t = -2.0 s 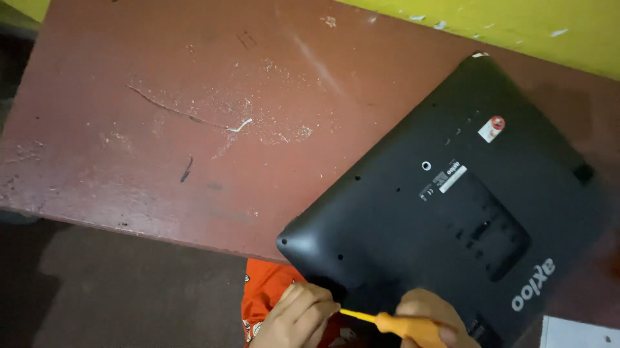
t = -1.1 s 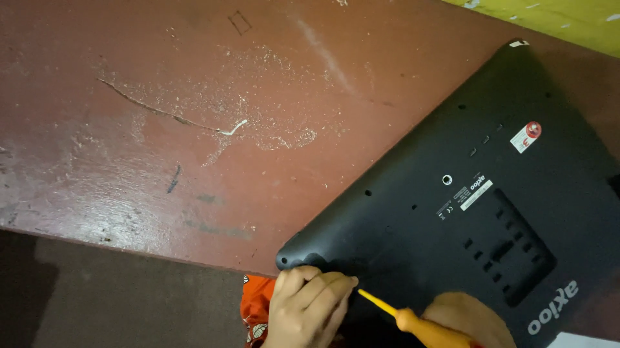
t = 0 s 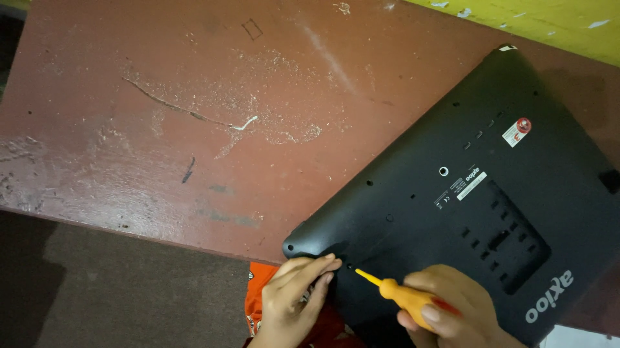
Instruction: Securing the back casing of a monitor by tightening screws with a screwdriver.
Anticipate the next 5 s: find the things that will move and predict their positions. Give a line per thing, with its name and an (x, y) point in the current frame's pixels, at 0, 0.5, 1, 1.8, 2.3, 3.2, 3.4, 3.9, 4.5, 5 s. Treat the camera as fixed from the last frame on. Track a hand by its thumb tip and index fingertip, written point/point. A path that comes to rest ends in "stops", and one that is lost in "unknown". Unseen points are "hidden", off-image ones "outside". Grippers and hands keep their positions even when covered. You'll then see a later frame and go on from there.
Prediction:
yellow screwdriver with red cap: (407, 297) (365, 284) (380, 322) (389, 342) (390, 341) outside outside outside outside (384, 325)
left hand: (331, 273)/(333, 255) (334, 276)/(336, 259) (353, 287)/(375, 285) (374, 312)/(382, 293) (373, 306)/(373, 289) (360, 301)/(371, 281) (385, 312)/(373, 291) (368, 311)/(374, 280) (318, 298)/(326, 257) (389, 346)/(375, 296)
right hand: (406, 312)/(423, 301) (368, 314)/(371, 281) (399, 333)/(377, 317) outside/(390, 301) (357, 336)/(403, 310) (365, 337)/(388, 318) (362, 304)/(413, 314) (344, 323)/(420, 334) (357, 309)/(406, 308) (349, 304)/(415, 302)

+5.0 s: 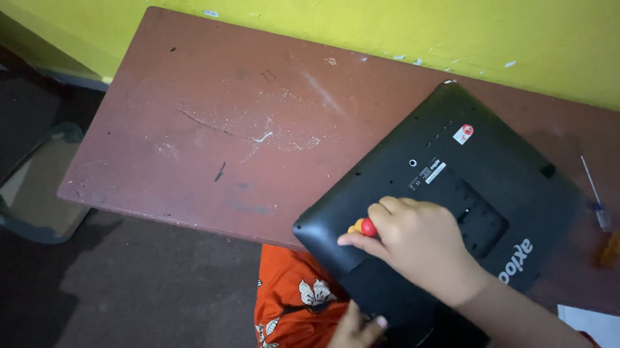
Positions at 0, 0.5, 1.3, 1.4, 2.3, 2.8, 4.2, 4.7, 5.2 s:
black Axioo monitor: (438, 201) (404, 203) (405, 188) (410, 185) (412, 186) (412, 186) (548, 149) (464, 125) (429, 172)
yellow screwdriver with red cap: (361, 228) (515, 178) (515, 196) (535, 196) (561, 202) stops
left hand: (385, 321)/(371, 285) (298, 258)/(289, 257) (336, 170)/(323, 131) (336, 167)/(323, 128) (374, 138)/(362, 98) (381, 148)/(372, 111) (347, 110)/(284, 55) (272, 113)/(277, 134) (289, 139)/(288, 145)
right hand: (341, 242)/(388, 235) (540, 193)/(542, 177) (550, 215)/(533, 211) (566, 217)/(548, 212) (494, 162)/(511, 137) (454, 151)/(470, 124) outside outside (590, 171)/(564, 171)

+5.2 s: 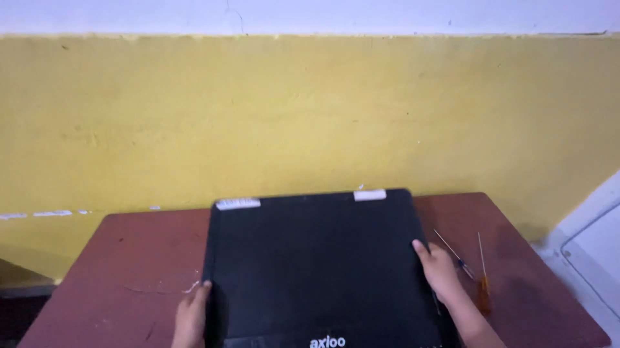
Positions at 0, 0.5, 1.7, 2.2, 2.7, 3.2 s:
black Axioo monitor: (320, 276) (317, 278) (315, 280) (315, 280) (317, 283) (390, 244)
left hand: (207, 284)/(211, 290) (223, 283)/(215, 295) (249, 273)/(229, 248) (307, 333)/(296, 296) (232, 327)/(211, 299) (291, 324)/(278, 297)
right hand: (416, 240)/(413, 245) (396, 242)/(398, 255) (373, 280)/(387, 243) (321, 342)/(323, 297) (431, 342)/(431, 326) (509, 259)/(526, 246)

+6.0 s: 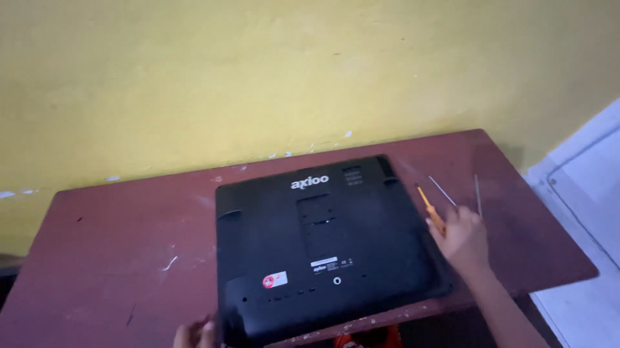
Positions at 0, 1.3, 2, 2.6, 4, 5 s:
black Axioo monitor: (325, 246) (315, 236) stops
yellow screwdriver with red cap: (434, 215) (228, 341) (204, 346) outside outside outside
left hand: (208, 324)/(209, 319) (157, 318)/(186, 283) (192, 327)/(209, 307) outside/(228, 344) outside (243, 347)/outside
right hand: (430, 220)/(448, 220) (242, 347)/(247, 327) (231, 343)/outside outside/(207, 337) outside (241, 331)/(218, 319)

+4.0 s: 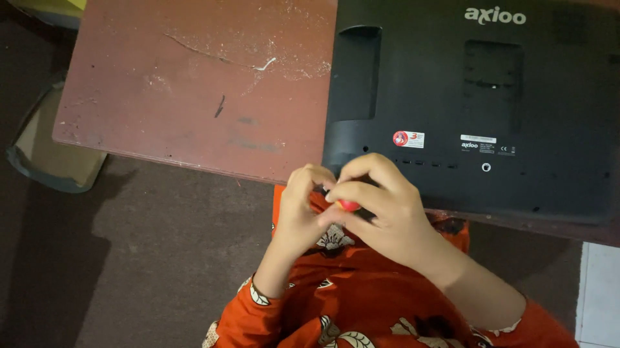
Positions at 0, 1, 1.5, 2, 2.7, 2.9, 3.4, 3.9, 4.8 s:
yellow screwdriver with red cap: (346, 203) (337, 191) (359, 183) (322, 185) (346, 178) (333, 188) (353, 164) (359, 169) (388, 154)
left hand: (351, 199)/(332, 192) (337, 193)/(320, 191) (339, 199)/(330, 190) (270, 188)/(269, 183) (306, 198)/(309, 193) (330, 194)/(329, 192) (335, 211)/(311, 186) (331, 207)/(317, 191) (298, 175)/(293, 174)
right hand: (321, 212)/(329, 198) (357, 179)/(336, 156) (339, 190)/(339, 160) (326, 195)/(322, 183) (339, 189)/(332, 183) (338, 190)/(334, 159) (333, 182)/(334, 182) (338, 183)/(337, 183) (352, 166)/(347, 160)

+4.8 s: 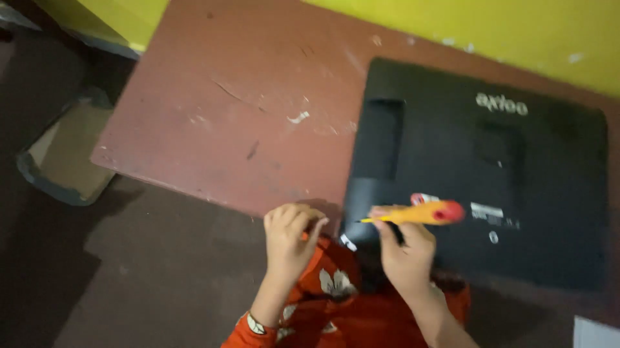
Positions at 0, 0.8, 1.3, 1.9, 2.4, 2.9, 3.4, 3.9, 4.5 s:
yellow screwdriver with red cap: (415, 214) (390, 177) (405, 194) (402, 136) (390, 142) (397, 145) (375, 138) (376, 146) (390, 143)
left hand: (325, 219)/(320, 219) (273, 162)/(270, 151) (239, 163)/(246, 143) (255, 167)/(260, 145) (247, 162)/(255, 145) (398, 146)/(409, 124) (347, 145)/(346, 132) (368, 166)/(354, 166) (327, 152)/(336, 146)
right hand: (380, 219)/(376, 214) (393, 181)/(376, 180) (396, 206)/(389, 199) (375, 151)/(377, 149) (366, 153)/(367, 156) (369, 153)/(372, 157) (359, 157)/(363, 144) (363, 163)/(362, 144) (366, 157)/(368, 154)

